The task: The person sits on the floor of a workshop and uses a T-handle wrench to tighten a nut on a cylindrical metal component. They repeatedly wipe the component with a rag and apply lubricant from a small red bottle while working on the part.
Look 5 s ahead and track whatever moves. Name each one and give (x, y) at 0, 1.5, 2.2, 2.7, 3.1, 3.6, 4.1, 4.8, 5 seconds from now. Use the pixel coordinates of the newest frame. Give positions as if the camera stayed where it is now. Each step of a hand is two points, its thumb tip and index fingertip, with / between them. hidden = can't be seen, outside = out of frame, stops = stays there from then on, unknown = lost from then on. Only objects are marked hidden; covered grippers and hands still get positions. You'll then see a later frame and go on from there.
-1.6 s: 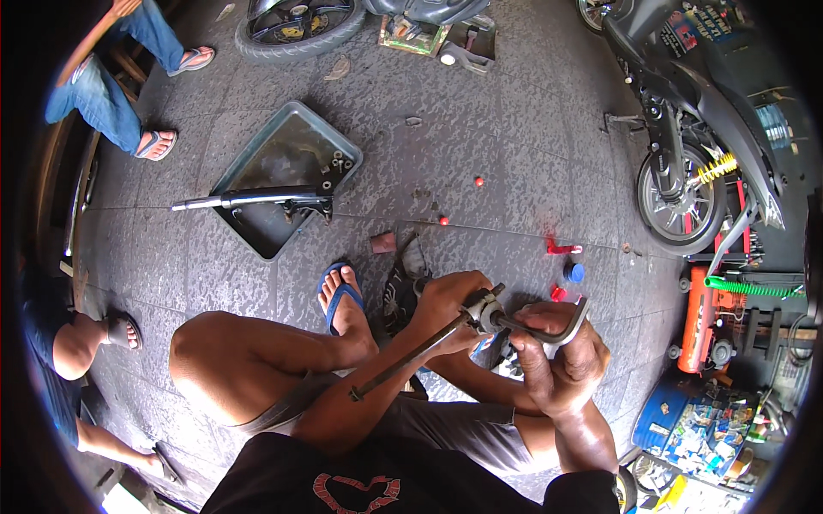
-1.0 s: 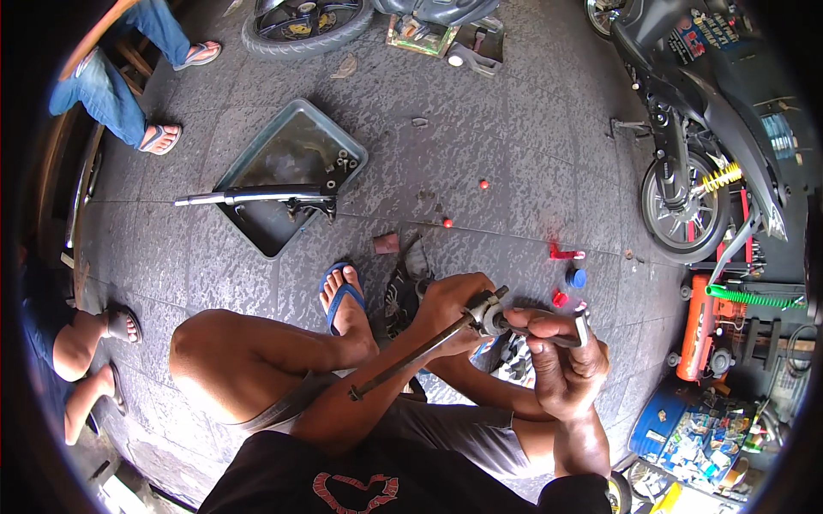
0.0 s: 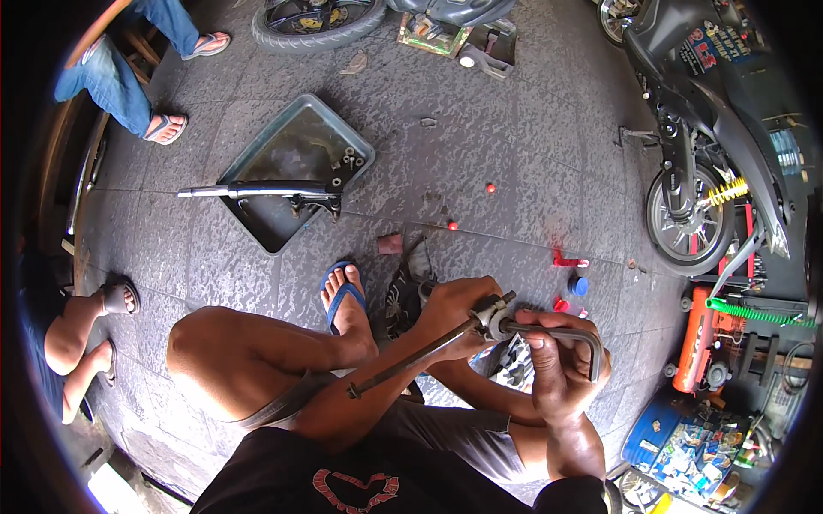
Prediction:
L-shaped hex key: (566, 334) (528, 342) (531, 337) (545, 328) (549, 332) (551, 329) (545, 321) (555, 328) (558, 323)
right hand: (528, 338)/(541, 320) (504, 336)/(520, 314) (508, 331)/(524, 310) (505, 322)/(522, 309) (501, 325)/(523, 310) (495, 330)/(525, 314) (501, 331)/(524, 301) (497, 329)/(520, 313) (503, 346)/(544, 295)

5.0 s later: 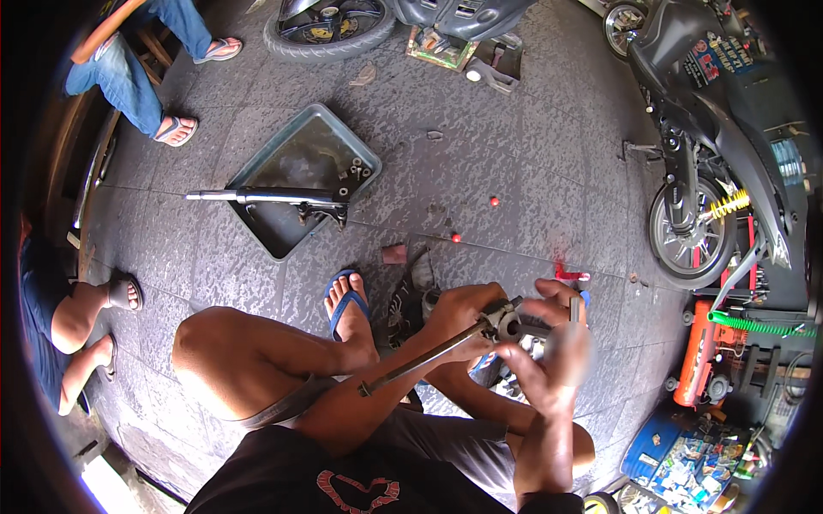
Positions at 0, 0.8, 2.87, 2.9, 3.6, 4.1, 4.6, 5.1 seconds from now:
black and chrome motorcycle fork leg: (489, 317) (490, 318) (496, 333) (497, 332) (502, 334) (475, 333) (430, 306) (428, 317)
long steel axle bolt: (437, 350) (438, 351) (446, 367) (447, 368) (458, 376) (447, 371) (378, 309) (394, 283)
L-shaped hex key: (556, 333) (545, 342) (550, 359) (549, 357) (560, 355) (535, 374) (384, 283) (375, 329)
chrome T-handle socket wrench: hidden hidden hidden hidden hidden hidden (543, 401) (576, 411)
left hand: (514, 335)/(500, 310) (509, 330)/(500, 311) (509, 342)/(504, 327) (509, 342)/(504, 327) (519, 333)/(508, 325) (452, 370)/(470, 309) (387, 344)/(387, 314) (389, 295)/(398, 264)
right hand: (501, 354)/(542, 305) (557, 384)/(561, 332) (562, 351)/(556, 340) (562, 357)/(560, 335) (564, 375)/(586, 335) (538, 396)/(559, 382) (554, 371)/(563, 364) (501, 404)/(507, 407)

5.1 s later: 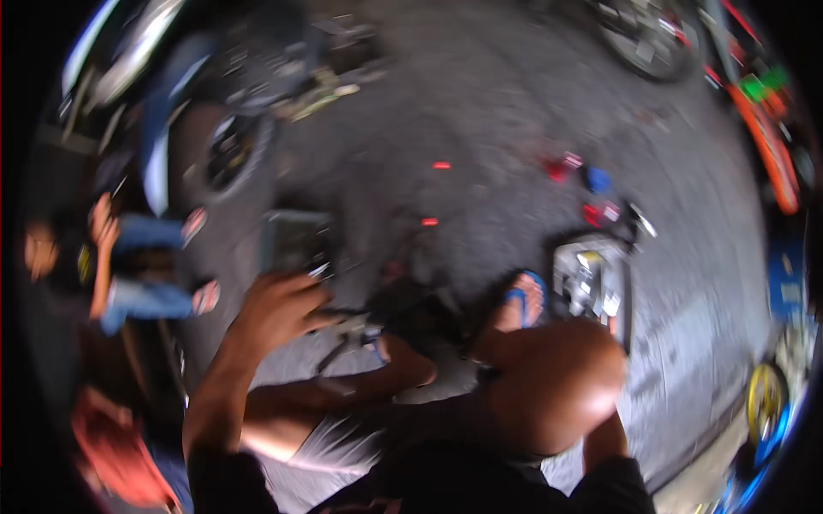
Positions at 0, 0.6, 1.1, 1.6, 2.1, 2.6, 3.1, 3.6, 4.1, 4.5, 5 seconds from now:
black and chrome motorcycle fork leg: (379, 321) (376, 324) (371, 326) (378, 330) (389, 337) (390, 334) (386, 324) (381, 318) (388, 315) (396, 310) (407, 313)
long steel axle bolt: (328, 315) (317, 310) (316, 311) (324, 316) (332, 328) (333, 327) (329, 333) (305, 328) (320, 338) (333, 330) (335, 323)
L-shaped hex key: (334, 355) (367, 357) (387, 348) (393, 351) (402, 361) (397, 360) (420, 355) (413, 336) (430, 361) (444, 358) (448, 335)
chrome T-handle socket wrench: (619, 330) (642, 350) (429, 436) (409, 436) (416, 447) (367, 441) (397, 426) (419, 416) (422, 417) (432, 402) (460, 411)
left hand: (332, 325)/(319, 301) (345, 342)/(318, 290) (344, 342)/(328, 291) (350, 344)/(323, 300) (359, 353)/(335, 311) (368, 357)/(335, 316) (380, 355)/(337, 324) (330, 328)/(315, 352) (343, 345)/(332, 360) (350, 344)/(349, 355) (353, 336)/(347, 349)
right hand: (601, 334)/(610, 333) (697, 412)/(672, 408) (577, 469)/(566, 450) (579, 469)/(561, 448) (594, 474)/(570, 451) (578, 475)/(553, 458) (559, 483)/(544, 460) (574, 457)/(553, 442) (565, 484)/(553, 462) (570, 476)/(559, 454) (570, 477)/(561, 448)

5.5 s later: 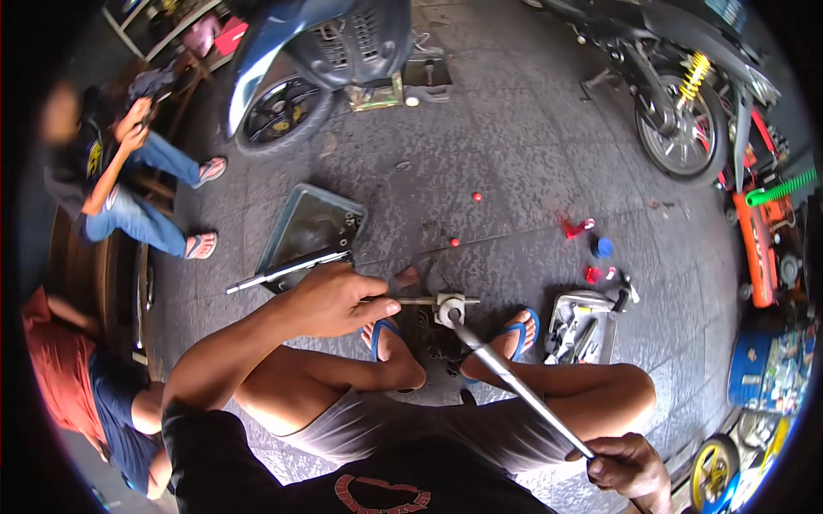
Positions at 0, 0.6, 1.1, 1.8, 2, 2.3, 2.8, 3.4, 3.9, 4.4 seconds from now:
black and chrome motorcycle fork leg: (450, 312) (470, 296) (452, 292) (471, 270) (481, 266) (486, 281) (463, 382) (440, 395) (440, 382) (442, 391)
long steel axle bolt: (411, 301) (414, 261) (426, 258) (329, 286) (367, 280) (417, 249) (426, 241) stops
L-shaped hex key: (463, 330) (639, 313) hidden hidden hidden hidden hidden hidden hidden hidden
chrome T-handle socket wrench: (534, 402) (651, 368) hidden hidden hidden hidden (568, 360) stops
left hand: (396, 310)/(364, 308) (399, 269)/(368, 272) (416, 268)/(381, 272) (324, 296)/(315, 302) (363, 290)/(354, 297) (409, 262)/(401, 260) (450, 380)/(435, 374) (455, 402)/(443, 419) (445, 419)/(438, 421) (449, 423)/(445, 425)
right hand: (591, 466)/(572, 456) (637, 413)/(634, 423) (606, 346)/(602, 349) (501, 251)/(508, 234) (521, 259)/(521, 247) (539, 302)/(534, 279) (493, 406)/(508, 375) (419, 438)/(452, 418) (433, 417)/(431, 422) (440, 426)/(435, 436)

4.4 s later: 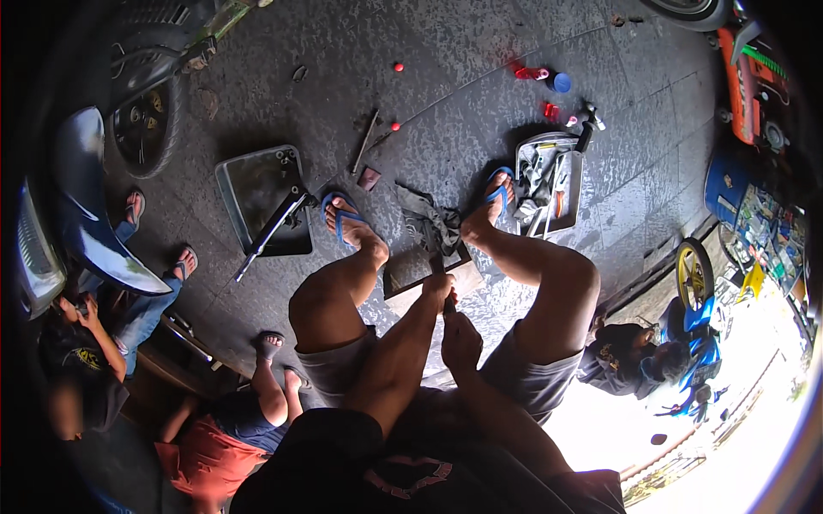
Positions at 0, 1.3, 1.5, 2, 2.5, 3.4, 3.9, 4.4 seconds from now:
black and chrome motorcycle fork leg: (438, 267) (438, 259) (441, 246) (445, 263) (430, 220) (425, 192) (446, 182) (461, 173)
left hand: (453, 279)/(451, 283) (456, 277)/(453, 281) (453, 267)/(453, 270) (465, 281)/(461, 281) (455, 246)/(449, 240) (436, 230)/(429, 227) (451, 225)/(445, 217) (475, 232)/(441, 204)
right hand: (450, 317)/(449, 321) (454, 310)/(455, 314) (456, 291)/(456, 299) (464, 322)/(472, 311) (470, 275)/(467, 276) (421, 231)/(421, 218) (446, 219)/(440, 213) (467, 214)/(437, 207)

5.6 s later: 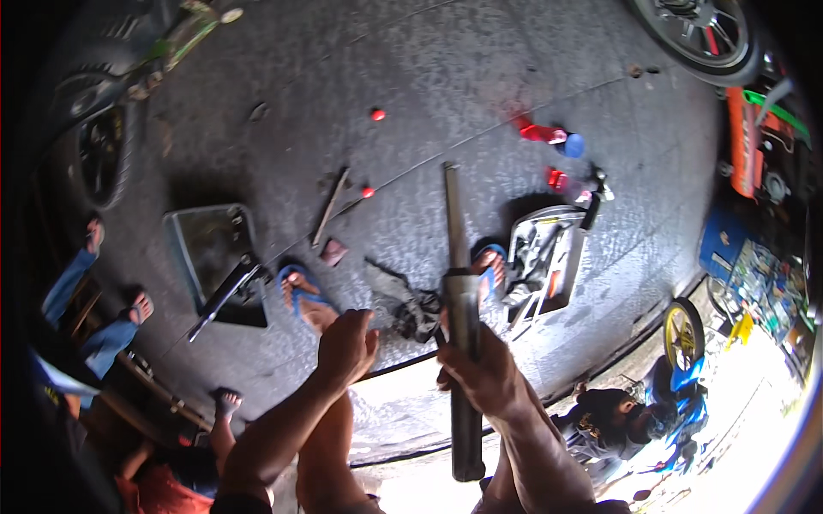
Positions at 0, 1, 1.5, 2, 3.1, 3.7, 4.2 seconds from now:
black and chrome motorcycle fork leg: (462, 315) (454, 354) (456, 334) (435, 322) (377, 327) (390, 407) (414, 402)
long steel axle bolt: (331, 206) (322, 218) (328, 267) (365, 414) (308, 382) (376, 431) (431, 421)
L-shaped hex key: hidden hidden hidden hidden hidden (679, 368) (467, 378)
chrome T-handle socket wrench: hidden hidden hidden hidden (534, 253) (622, 365) (513, 369)
left hand: (376, 332)/(371, 314) (313, 236)/(307, 230) (319, 275)/(320, 268) (328, 403)/(324, 397) (304, 405)/(308, 408) (384, 428)/(392, 426) (439, 422)/(446, 422)
right hand: (442, 351)/(448, 339) (445, 355)/(440, 340) (434, 328)/(422, 302) (416, 329)/(404, 307) (533, 287)/(533, 287) (573, 422)/(566, 409) (514, 449)/(505, 440)

